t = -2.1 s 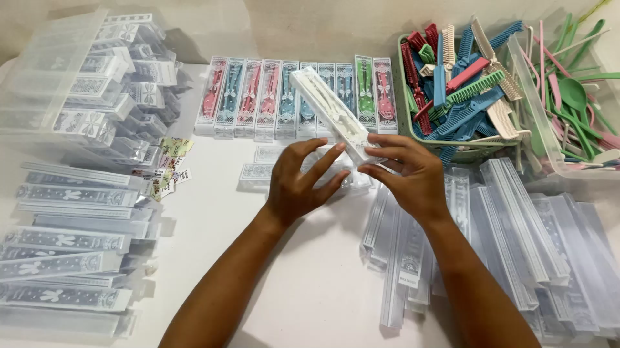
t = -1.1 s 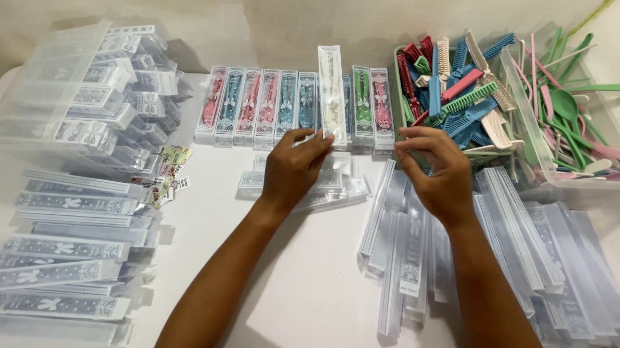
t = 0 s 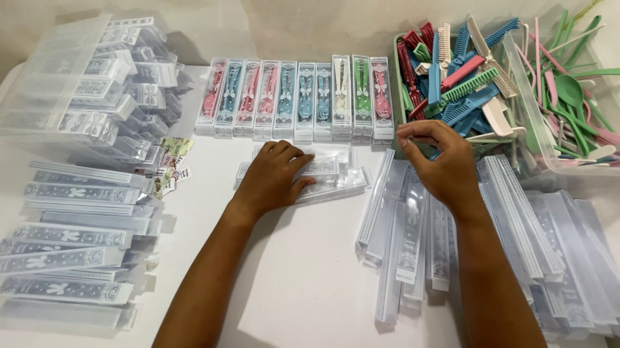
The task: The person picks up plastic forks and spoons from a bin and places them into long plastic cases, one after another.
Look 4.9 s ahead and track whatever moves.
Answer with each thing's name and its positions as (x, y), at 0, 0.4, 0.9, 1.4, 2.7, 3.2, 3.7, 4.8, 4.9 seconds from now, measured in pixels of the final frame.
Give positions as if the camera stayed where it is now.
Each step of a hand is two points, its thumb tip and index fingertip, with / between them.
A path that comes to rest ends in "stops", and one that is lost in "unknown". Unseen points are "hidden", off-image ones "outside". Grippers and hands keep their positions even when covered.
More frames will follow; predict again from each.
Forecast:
long clear patterned plastic case: (289, 171) (299, 158) (298, 162) (302, 162) (298, 158) (292, 156) (294, 155) stops
green plastic spoon: (577, 110) (577, 110) (577, 110) hidden (426, 126) (419, 139) (436, 140) (348, 155) (344, 154)
left hand: (315, 182)/(311, 157) (325, 168)/(322, 142) (327, 170)/(325, 149) (328, 169)/(327, 148) (322, 162)/(316, 138) (320, 161)/(314, 137) (324, 163)/(312, 138) stops
right hand: (402, 141)/(402, 131) (366, 164)/(360, 145) (365, 160)/(365, 141) (515, 81)/(513, 73) (447, 117)/(467, 103) (440, 126)/(450, 125) (457, 134)/(482, 123) (384, 163)/(374, 147) (385, 161)/(381, 141)

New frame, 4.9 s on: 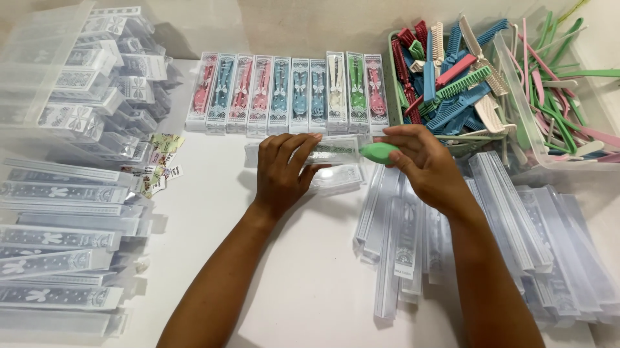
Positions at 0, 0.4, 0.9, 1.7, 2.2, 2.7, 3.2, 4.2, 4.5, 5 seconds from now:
long clear patterned plastic case: (301, 152) (305, 156) (316, 160) (319, 158) (316, 158) (312, 155) (312, 153) (311, 154) (313, 156) (306, 151)
green plastic spoon: (344, 150) (325, 154) (316, 162) (315, 158) (310, 158) (307, 155) (306, 152) (307, 154) (308, 157) (301, 152)
green plastic fork: hidden hidden hidden hidden hidden hidden hidden hidden (457, 110) (440, 124)
left hand: (325, 160)/(316, 134) (333, 169)/(327, 142) (335, 169)/(336, 148) (330, 165)/(332, 148) (334, 164)/(332, 144) (334, 163)/(330, 140) (332, 162)/(329, 140) (333, 165)/(332, 141) (334, 167)/(333, 143) (327, 161)/(322, 137)
right hand: (387, 158)/(383, 137) (372, 158)/(382, 143) (366, 168)/(363, 155) (369, 170)/(359, 161) (381, 162)/(368, 159) (575, 110)/(562, 91) (579, 109)/(575, 102) (527, 115)/(530, 127) (456, 113)/(445, 125) (425, 126)/(424, 118)

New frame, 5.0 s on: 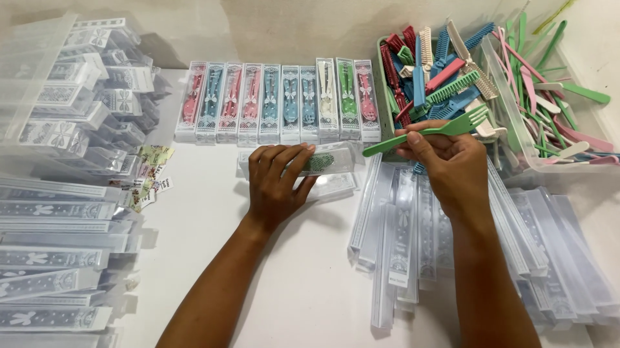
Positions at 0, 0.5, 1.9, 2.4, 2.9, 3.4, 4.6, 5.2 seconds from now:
long clear patterned plastic case: (294, 161) (293, 160) (293, 160) (296, 162) (299, 166) (307, 164) (306, 168) (295, 163)
green plastic fork: (426, 132) (407, 137) (315, 161) (304, 163) (301, 167) (307, 165) (304, 170) (292, 164)
left hand: (316, 171)/(310, 147) (314, 168)/(310, 146) (309, 167)/(310, 146) (312, 166)/(316, 149) (318, 169)/(322, 151) (327, 173)/(335, 160) (324, 174)/(329, 154) (317, 170)/(314, 146)
right hand: (412, 134)/(411, 126) (394, 136)/(392, 129) (367, 157)/(366, 152) (364, 167)/(366, 160) (358, 172)/(353, 144) (353, 181)/(353, 157) (360, 172)/(356, 162) (390, 148)/(382, 136)

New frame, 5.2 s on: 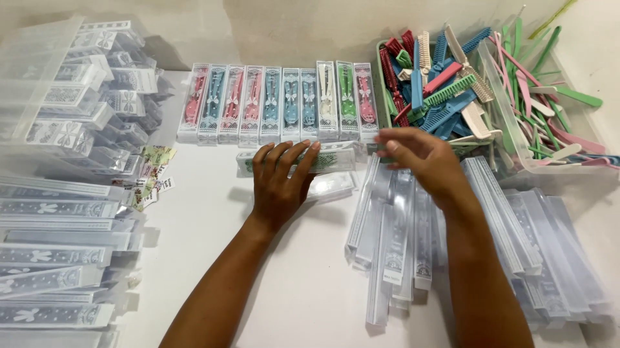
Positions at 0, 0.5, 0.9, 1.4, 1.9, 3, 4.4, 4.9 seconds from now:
green plastic chopstick: hidden hidden hidden (550, 81) (440, 119) (413, 144) (338, 163) (324, 161)
right hand: (391, 146)/(383, 133) (540, 98)/(530, 92) (511, 104)/(523, 100) (531, 81)/(536, 79) (460, 134)/(463, 119) (438, 146)/(444, 132) (377, 166)/(365, 155) (371, 161)/(369, 152)

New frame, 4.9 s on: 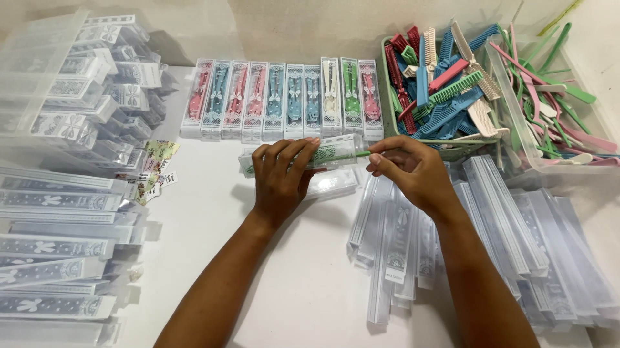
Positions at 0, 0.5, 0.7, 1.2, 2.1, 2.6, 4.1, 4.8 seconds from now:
green plastic chopstick: (327, 159) (305, 158) (303, 159) (300, 157) hidden hidden hidden hidden
green plastic chopstick: hidden hidden hidden hidden hidden (541, 78) (425, 152) (367, 161)
right hand: (375, 159)/(374, 150) (377, 163)/(358, 157) (375, 163)/(358, 161) (404, 137)/(395, 137) (530, 83)/(526, 62) (540, 61)/(549, 50) (428, 160)/(431, 146) (387, 170)/(376, 156)

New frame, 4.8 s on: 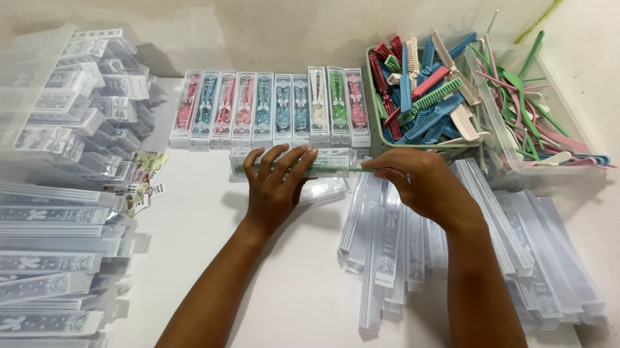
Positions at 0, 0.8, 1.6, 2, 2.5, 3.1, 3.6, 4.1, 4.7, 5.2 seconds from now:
long clear patterned plastic case: (291, 163) (284, 161) (285, 159) (290, 162) (313, 155) (313, 162) (306, 163) (306, 162) (320, 122) (299, 111)
green plastic chopstick: (356, 169) (343, 156) (304, 164) (294, 165) hidden hidden hidden hidden hidden hidden
left hand: (311, 171)/(312, 151) (306, 167)/(303, 145) (308, 166)/(304, 142) (313, 168)/(311, 145) (317, 169)/(302, 142) (326, 177)/(311, 144) (310, 170)/(306, 141) (308, 169)/(309, 147) (330, 187)/(328, 160) (291, 148)/(293, 136)
right hand: (376, 178)/(365, 164) (382, 148)/(387, 144) (369, 154)/(351, 159) (352, 166)/(337, 176) (359, 159)/(359, 149) (352, 170)/(356, 152) (353, 175)/(347, 149) (358, 162)/(363, 153) (345, 177)/(340, 165) (373, 156)/(367, 145)

